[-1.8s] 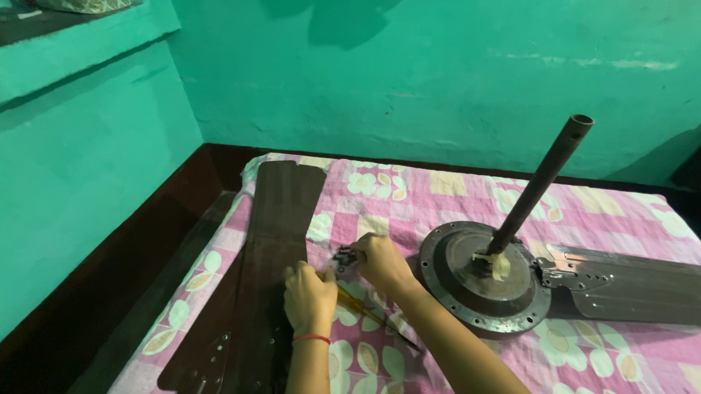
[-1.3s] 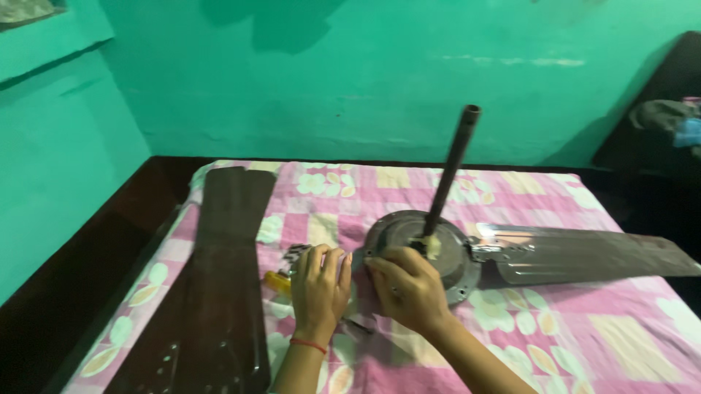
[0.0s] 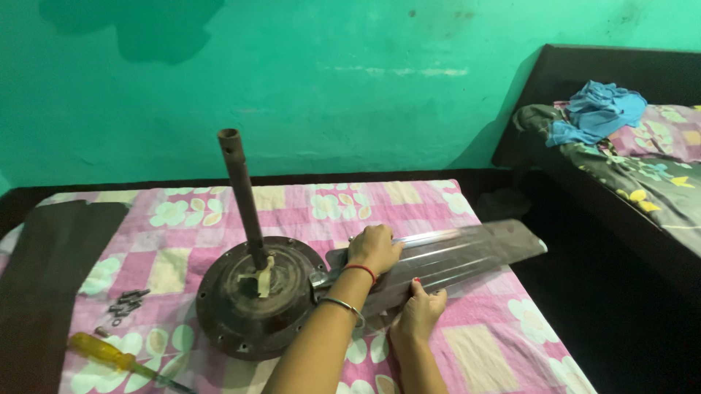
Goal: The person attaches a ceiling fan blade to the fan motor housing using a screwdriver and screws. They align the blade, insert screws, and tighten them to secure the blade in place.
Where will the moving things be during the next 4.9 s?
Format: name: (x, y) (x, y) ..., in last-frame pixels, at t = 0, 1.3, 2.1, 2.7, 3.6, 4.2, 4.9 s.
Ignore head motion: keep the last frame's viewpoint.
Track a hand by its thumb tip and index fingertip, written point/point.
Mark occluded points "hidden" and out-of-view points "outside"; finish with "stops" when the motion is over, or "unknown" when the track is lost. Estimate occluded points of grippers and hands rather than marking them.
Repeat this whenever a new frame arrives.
dark brown fan blade: (438, 263) (13, 140) outside outside outside stops
left hand: (402, 245)/(389, 244) outside/(18, 221) outside outside (211, 288)/(197, 276) (215, 309)/(202, 296) (211, 315)/(203, 305)
right hand: (416, 280)/(426, 276) (87, 238)/(111, 183) outside (18, 371)/(31, 364) (277, 298)/(271, 285) (327, 266)/(318, 276) (321, 280)/(314, 286)

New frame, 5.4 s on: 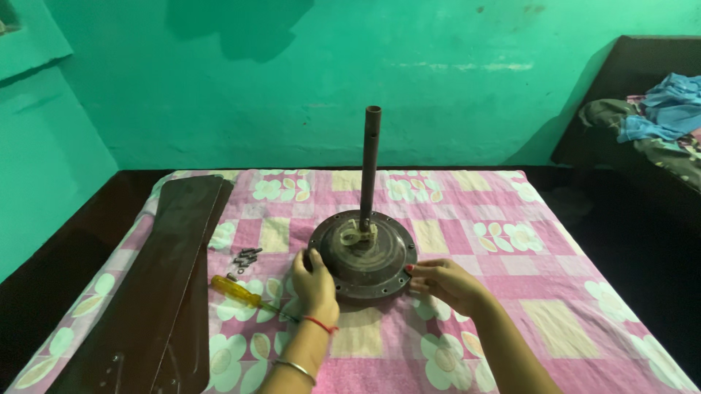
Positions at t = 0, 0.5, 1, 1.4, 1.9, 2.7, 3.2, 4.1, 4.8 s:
yellow-handled screwdriver: (254, 300) (254, 300) (265, 309) (264, 300) (308, 217) (417, 211) (427, 209) (438, 206) (439, 206)
left hand: (312, 250)/(304, 247) (319, 262)/(306, 254) (252, 274)/(239, 273) (259, 279)/(223, 252) (317, 214)/(278, 179) (430, 209)/(432, 163) (436, 210)/(439, 160) (448, 211)/(456, 159) (448, 210)/(458, 158)
right hand: (415, 270)/(407, 270) (411, 271)/(405, 275) (418, 251)/(415, 245) (423, 255)/(417, 247) (419, 263)/(410, 258) stops

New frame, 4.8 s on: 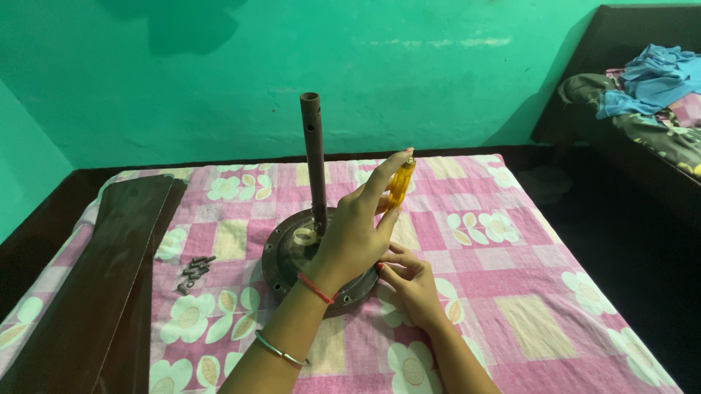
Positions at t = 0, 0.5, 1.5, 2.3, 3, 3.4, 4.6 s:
yellow-handled screwdriver: (394, 204) (395, 201) (387, 205) (382, 195) stops
left hand: (402, 208)/(408, 151) (405, 202)/(406, 150) (402, 203)/(398, 155) (393, 193)/(387, 142) (397, 195)/(393, 144) (395, 197)/(393, 147) (405, 194)/(394, 146)
right hand: (380, 267)/(373, 260) (380, 268)/(374, 259) (384, 252)/(374, 264) stops

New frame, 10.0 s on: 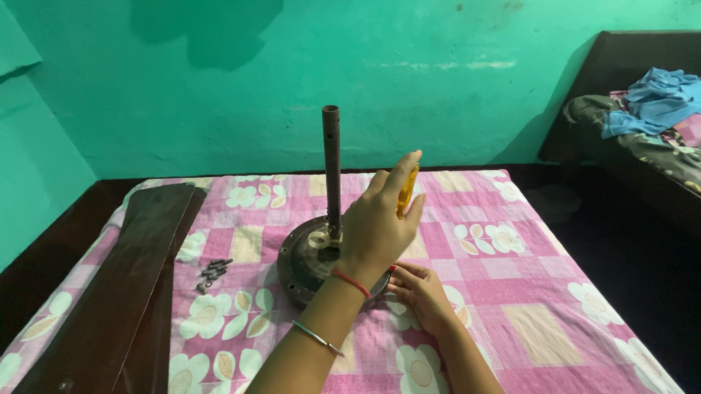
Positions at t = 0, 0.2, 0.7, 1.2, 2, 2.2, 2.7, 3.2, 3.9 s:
left hand: (420, 198)/(414, 152) (412, 193)/(411, 148) (407, 191)/(411, 148) (414, 194)/(412, 151) (413, 192)/(411, 148) (419, 198)/(411, 153) (413, 195)/(409, 151) (420, 196)/(415, 153) (424, 198)/(417, 159)

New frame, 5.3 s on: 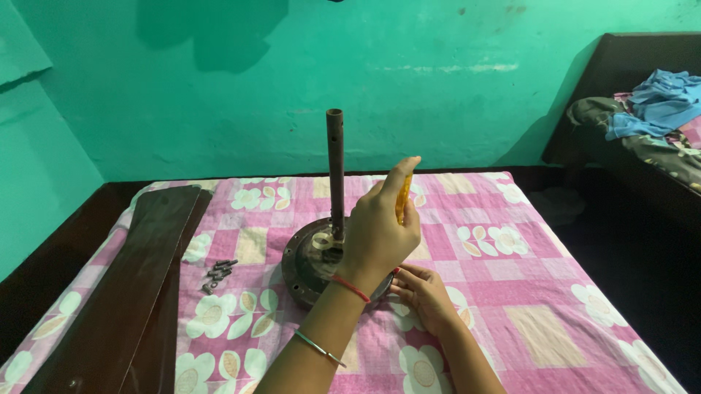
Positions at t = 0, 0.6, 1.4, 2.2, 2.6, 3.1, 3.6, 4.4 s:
yellow-handled screwdriver: (401, 209) (402, 209) (399, 209) (399, 206) (397, 207) (402, 204) (360, 230) (368, 325)
left hand: (411, 198)/(415, 156) (413, 200)/(416, 155) (412, 201)/(403, 161) (413, 197)/(407, 153) (413, 198)/(405, 154) (413, 193)/(410, 152) (366, 220)/(344, 185) (368, 335)/(359, 322)

